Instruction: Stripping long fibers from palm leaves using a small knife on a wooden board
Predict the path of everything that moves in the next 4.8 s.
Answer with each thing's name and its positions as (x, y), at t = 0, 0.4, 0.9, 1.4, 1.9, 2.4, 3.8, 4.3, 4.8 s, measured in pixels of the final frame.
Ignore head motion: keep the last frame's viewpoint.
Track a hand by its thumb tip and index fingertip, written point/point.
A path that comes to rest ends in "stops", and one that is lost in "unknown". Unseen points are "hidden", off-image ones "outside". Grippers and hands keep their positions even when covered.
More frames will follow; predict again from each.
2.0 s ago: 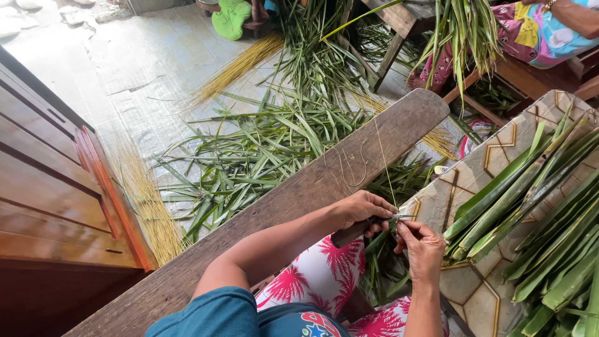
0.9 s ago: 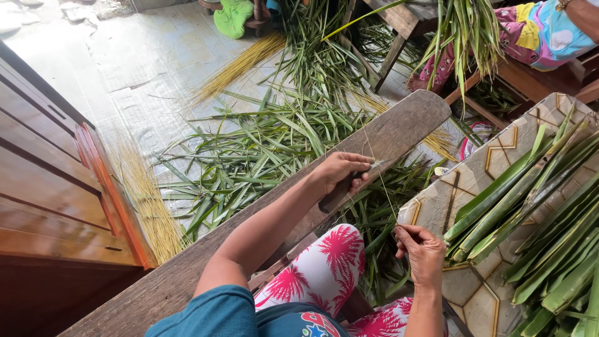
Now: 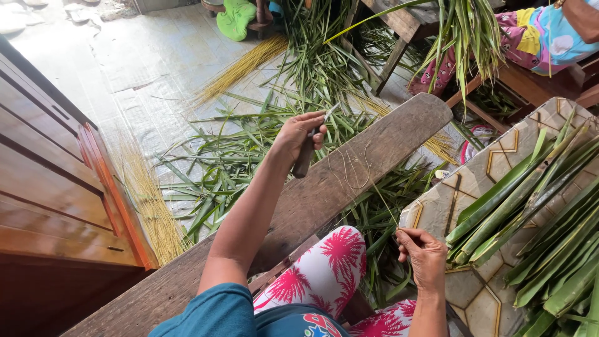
small knife with wooden handle: (314, 139) (301, 135) (370, 223) (369, 226) (342, 174) (365, 212) (361, 200) (339, 171) (365, 220)
thin palm leaf midrib: (360, 164) (381, 153) (390, 152) (391, 152) (371, 156) (387, 155) (378, 155) (366, 163) (387, 153)
left hand: (321, 116)/(326, 113) (307, 108)/(314, 104) (391, 214)/(399, 213) (392, 217)/(398, 216) (359, 155)/(366, 153) (386, 203)/(394, 201) (375, 186)/(381, 179) (347, 149)/(351, 141) (384, 208)/(390, 202)

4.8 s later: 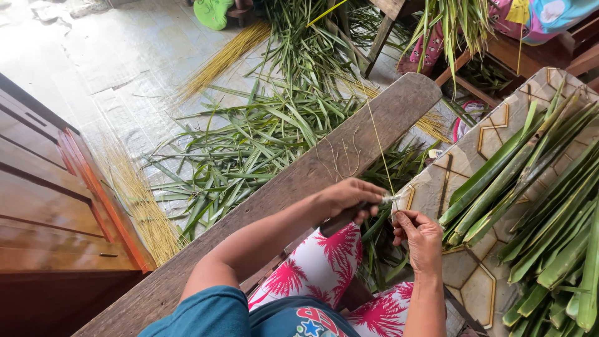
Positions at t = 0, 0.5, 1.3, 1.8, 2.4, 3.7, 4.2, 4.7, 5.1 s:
small knife with wooden handle: (358, 210) (359, 199) (331, 161) (366, 219) (354, 193) (363, 218) (360, 203) (337, 171) (316, 143)
thin palm leaf midrib: (378, 140) (371, 141) (364, 145) (376, 138) (370, 138) (375, 145) (374, 132) (358, 144) (355, 150)
left hand: (377, 196)/(383, 190) (373, 185)/(379, 179) (342, 139)/(345, 132) (384, 206)/(391, 200) (371, 176)/(377, 170) (383, 208)/(392, 206) (378, 190)/(385, 188) (352, 152)/(361, 147) (317, 119)/(321, 110)

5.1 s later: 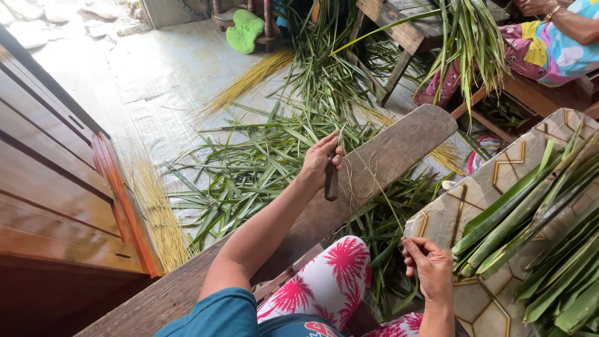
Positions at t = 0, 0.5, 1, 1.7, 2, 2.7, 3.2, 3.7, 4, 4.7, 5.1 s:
small knife with wooden handle: (332, 161) (329, 160) (365, 210) (374, 227) (379, 235) (362, 199) (377, 244) (380, 238) (379, 235) (369, 214) (365, 201)
thin palm leaf midrib: (370, 170) (394, 162) (364, 178) (400, 154) (396, 155) (384, 160) (383, 150) (384, 139) (389, 136) (386, 160) (384, 159)
left hand: (334, 139)/(338, 130) (331, 133)/(337, 132) (378, 204)/(377, 180) (391, 219)/(402, 214) (397, 227)/(407, 226) (377, 181)/(386, 176) (394, 235)/(404, 230) (397, 232)/(405, 230) (398, 230)/(405, 229) (387, 203)/(394, 202) (381, 186)/(388, 184)

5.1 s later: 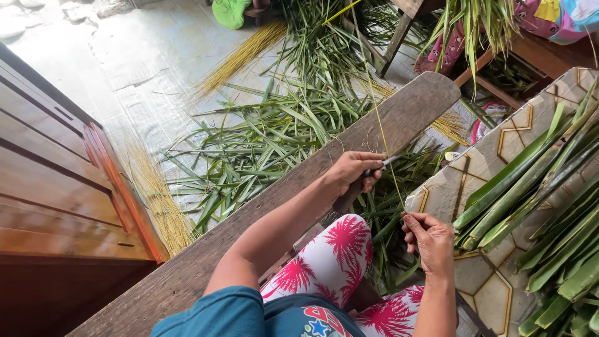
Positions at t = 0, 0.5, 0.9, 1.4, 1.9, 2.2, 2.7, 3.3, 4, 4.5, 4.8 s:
small knife with wooden handle: (363, 179) (343, 150) (375, 212) (377, 217) (360, 187) (348, 162) (369, 204) (370, 193) (348, 157) (377, 216) (377, 214)
thin palm leaf midrib: (382, 134) (378, 146) (406, 128) (402, 128) (382, 133) (376, 147) (397, 124) (389, 128) (381, 141) (390, 127) (388, 127)
left hand: (380, 162)/(386, 159) (351, 128)/(358, 120) (395, 202)/(403, 196) (396, 205)/(403, 199) (379, 167)/(384, 159) (360, 139)/(363, 130) (391, 193)/(398, 187) (387, 182)/(393, 176) (355, 134)/(358, 126) (396, 205)/(404, 199) (396, 203)/(402, 197)

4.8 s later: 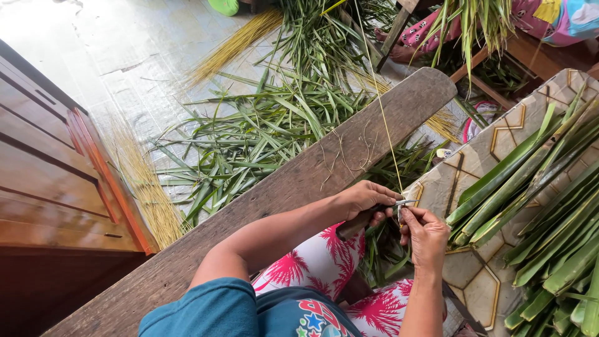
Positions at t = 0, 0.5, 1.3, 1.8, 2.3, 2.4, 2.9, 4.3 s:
small knife with wooden handle: (373, 212) (364, 190) (337, 147) (363, 190) (372, 212) (370, 211) (362, 185) (367, 196)
thin palm leaf midrib: (386, 124) (377, 128) (372, 138) (399, 129) (387, 126) (386, 126) (380, 131) (382, 124)
left hand: (392, 201)/(398, 195) (381, 175)/(386, 169) (342, 125)/(343, 116) (377, 172)/(380, 166) (391, 204)/(398, 200) (390, 201)/(397, 196) (378, 167)/(383, 160) (385, 186)/(391, 181)

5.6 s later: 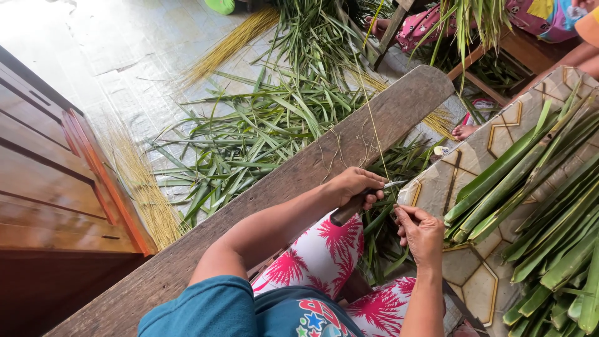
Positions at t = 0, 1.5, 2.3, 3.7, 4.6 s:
small knife with wooden handle: (365, 196) (368, 214) (349, 176) (367, 206) (355, 183)
thin palm leaf midrib: (374, 128) (363, 137) (362, 141) (379, 128) (378, 130)
left hand: (381, 184)/(385, 180) (385, 198)/(388, 195) (362, 157)/(364, 153) (384, 196)/(391, 191) (372, 164)/(377, 158)

